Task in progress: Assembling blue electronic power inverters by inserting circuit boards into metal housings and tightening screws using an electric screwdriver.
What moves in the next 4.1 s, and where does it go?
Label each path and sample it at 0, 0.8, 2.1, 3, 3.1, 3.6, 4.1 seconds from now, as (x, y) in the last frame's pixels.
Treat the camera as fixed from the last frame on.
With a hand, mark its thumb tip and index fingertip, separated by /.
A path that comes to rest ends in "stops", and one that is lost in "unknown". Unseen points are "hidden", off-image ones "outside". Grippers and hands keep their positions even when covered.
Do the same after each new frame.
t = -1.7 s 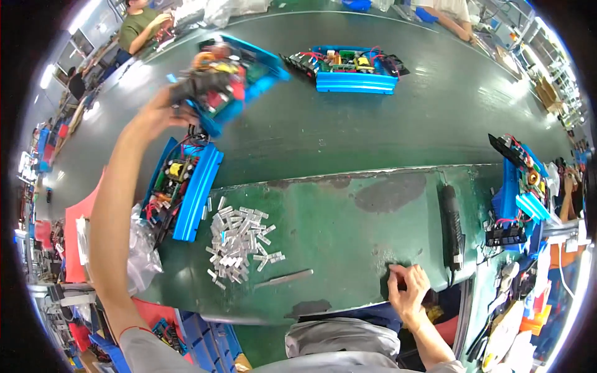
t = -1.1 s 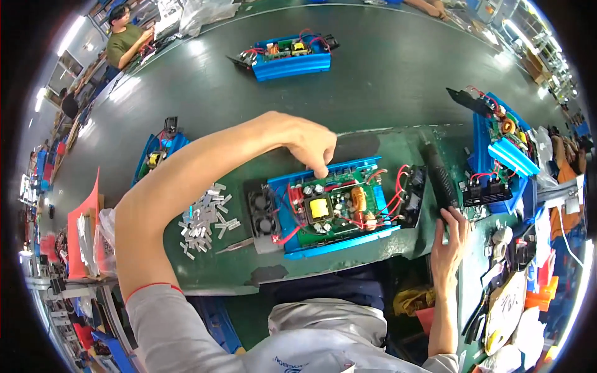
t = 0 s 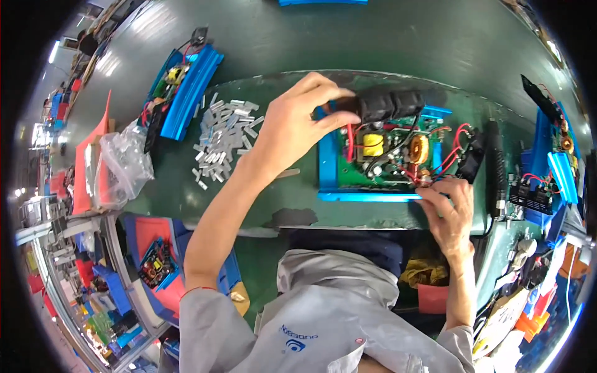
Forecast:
blue power inverter with open circuit board: (384, 154) (390, 142) stops
black end panel with two fans: (387, 104) (371, 92) stops
metal tweezers: (285, 173) hidden (280, 192) (355, 189) (357, 189) (348, 172) (338, 160)
black electric screwdriver: (495, 170) (495, 170) (495, 170) (495, 170) (495, 170) (496, 169) (403, 252)
small metal clamp strip: hidden hidden (332, 186) (398, 201) (399, 203) (389, 173) (379, 166)
left hand: (348, 121)/(345, 93) (285, 220)/(275, 205) (282, 198)/(282, 184) (359, 195)/(354, 177) (362, 196)/(357, 180) (354, 174)/(355, 167) (351, 165)/(352, 156)
right hand: (419, 203)/(421, 191) (253, 168)/(239, 161) (340, 186)/(336, 161) (406, 200)/(408, 181) (407, 202)/(410, 183) (488, 204)/(506, 196) (376, 292)/(389, 273)

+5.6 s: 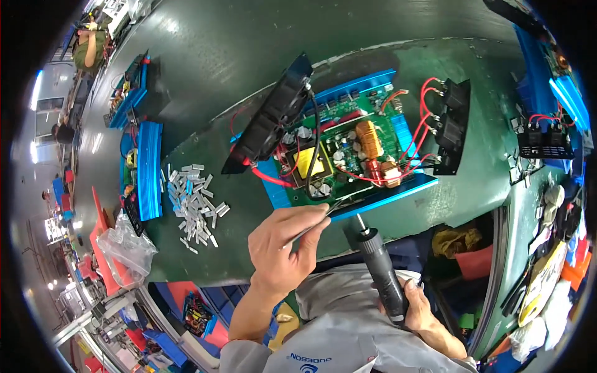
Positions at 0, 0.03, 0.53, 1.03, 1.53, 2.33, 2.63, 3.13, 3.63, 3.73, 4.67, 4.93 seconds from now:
blue power inverter with open circuit board: (343, 149) (343, 149) (343, 149) (343, 149) (343, 149) (347, 152) (343, 151) (345, 151) (345, 144) (341, 136) (336, 140) (336, 140)
metal tweezers: (315, 224) (313, 225) (311, 239) (310, 238) (297, 243) (282, 250) (336, 248) (343, 246) (343, 253) (345, 236) (217, 248) (226, 252)
black electric screwdriver: (382, 272) (382, 273) (380, 272) (382, 276) (374, 276) (376, 273) (379, 274) (380, 275) (382, 273) (385, 266) (482, 155) (482, 155)
left hand: (317, 217)/(311, 213) (318, 217)/(313, 213) (323, 220)/(320, 213) (323, 218)/(324, 213) (257, 243)/(261, 230) (305, 233)/(291, 222) (326, 231)/(332, 205) (324, 233)/(336, 205) (322, 228)/(334, 201) (327, 219)/(338, 196) (221, 246)/(212, 241) (223, 243)/(217, 242)
right hand: (412, 279)/(372, 289) (413, 278)/(370, 292) (413, 281)/(376, 294) (407, 295)/(366, 298) (377, 309)/(364, 298) (378, 308)/(367, 294) (389, 301)/(370, 293) (412, 284)/(369, 292) (410, 280)/(364, 294) (415, 275)/(373, 286) (468, 195)/(470, 175) (403, 230)/(397, 222)

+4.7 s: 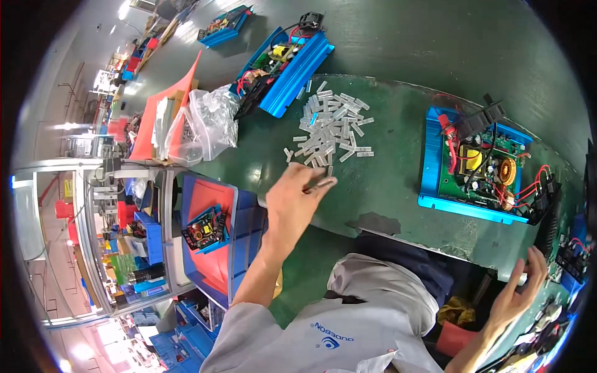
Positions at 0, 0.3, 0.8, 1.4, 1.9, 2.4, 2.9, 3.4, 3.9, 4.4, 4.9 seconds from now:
metal tweezers: (317, 182) (327, 190) (369, 197) (432, 209) (432, 191) (434, 192) (434, 193) (432, 204) (437, 202) (449, 228) (449, 242)
black electric screwdriver: (547, 233) (547, 233) (547, 233) (547, 233) (545, 235) (441, 279) (442, 268) (441, 276) (442, 276) (439, 275) (440, 271)
small metal clamp strip: hidden hidden (433, 258) (458, 235) (468, 197) (466, 196) (464, 197) (465, 202) hidden hidden hidden
left hand: (322, 182)/(319, 172) (330, 180)/(327, 176) (416, 249)/(423, 252) (439, 215)/(437, 204) (439, 198)/(438, 186) (440, 196)/(445, 187) (441, 197)/(447, 189) (441, 203)/(449, 194) (446, 200)/(454, 195) (434, 214)/(455, 200) (433, 216)/(449, 200)
right hand: (522, 262)/(530, 249) (482, 258)/(485, 248) (432, 265)/(438, 261) (461, 239)/(461, 229) (531, 256)/(548, 251) (412, 308)/(430, 292) (441, 297)/(432, 276) (457, 296)/(410, 286) (453, 301)/(410, 287) (448, 302)/(409, 295) (417, 302)/(426, 286)

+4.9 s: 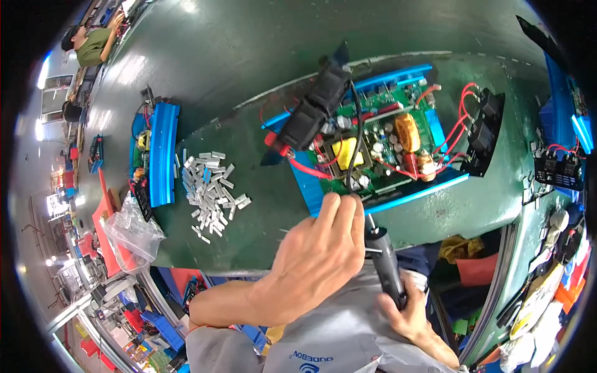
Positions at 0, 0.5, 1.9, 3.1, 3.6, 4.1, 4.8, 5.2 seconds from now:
blue power inverter with open circuit board: (373, 145) (372, 145) (371, 148) (441, 174) (405, 185) (419, 191) (398, 162) (411, 148)
black end panel with two fans: (312, 107) (312, 107) (312, 107) (501, 236) (517, 184) (498, 195) (498, 144) (498, 144)
metal tweezers: (368, 249) (361, 252) (327, 51) hidden hidden hidden hidden (214, 229)
black electric screwdriver: (386, 266) (389, 259) (440, 261) (525, 152) stops
left hand: (336, 230)/(347, 202) (337, 227)/(347, 201) (360, 48)/(313, 77) (394, 214)/(377, 195) (455, 215)/(462, 205) (440, 154)/(432, 140) (254, 209)/(246, 207) (221, 221)/(213, 217)
right hand: (383, 298)/(389, 275) (382, 293)/(397, 262) (453, 275)/(426, 262) (484, 234)/(497, 216) (516, 171)/(521, 140) (496, 196)/(506, 178) (466, 213)/(465, 197) (486, 190)/(492, 177)

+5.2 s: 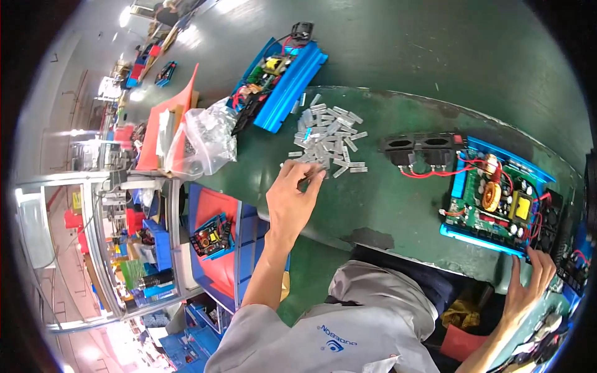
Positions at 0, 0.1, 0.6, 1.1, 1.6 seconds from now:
metal tweezers: (308, 177) (306, 176) (305, 193) (391, 261) (444, 255)
small metal clamp strip: hidden hidden hidden (421, 255) (484, 268)
left hand: (319, 174)/(313, 167) (311, 176)/(307, 169) (314, 186)/(305, 176) (410, 252)/(410, 240) (461, 240)/(457, 251)
right hand: (522, 261)/(532, 251) (523, 264)/(532, 256) (501, 267)/(510, 260) (423, 278)/(440, 258) (483, 272)/(487, 260)

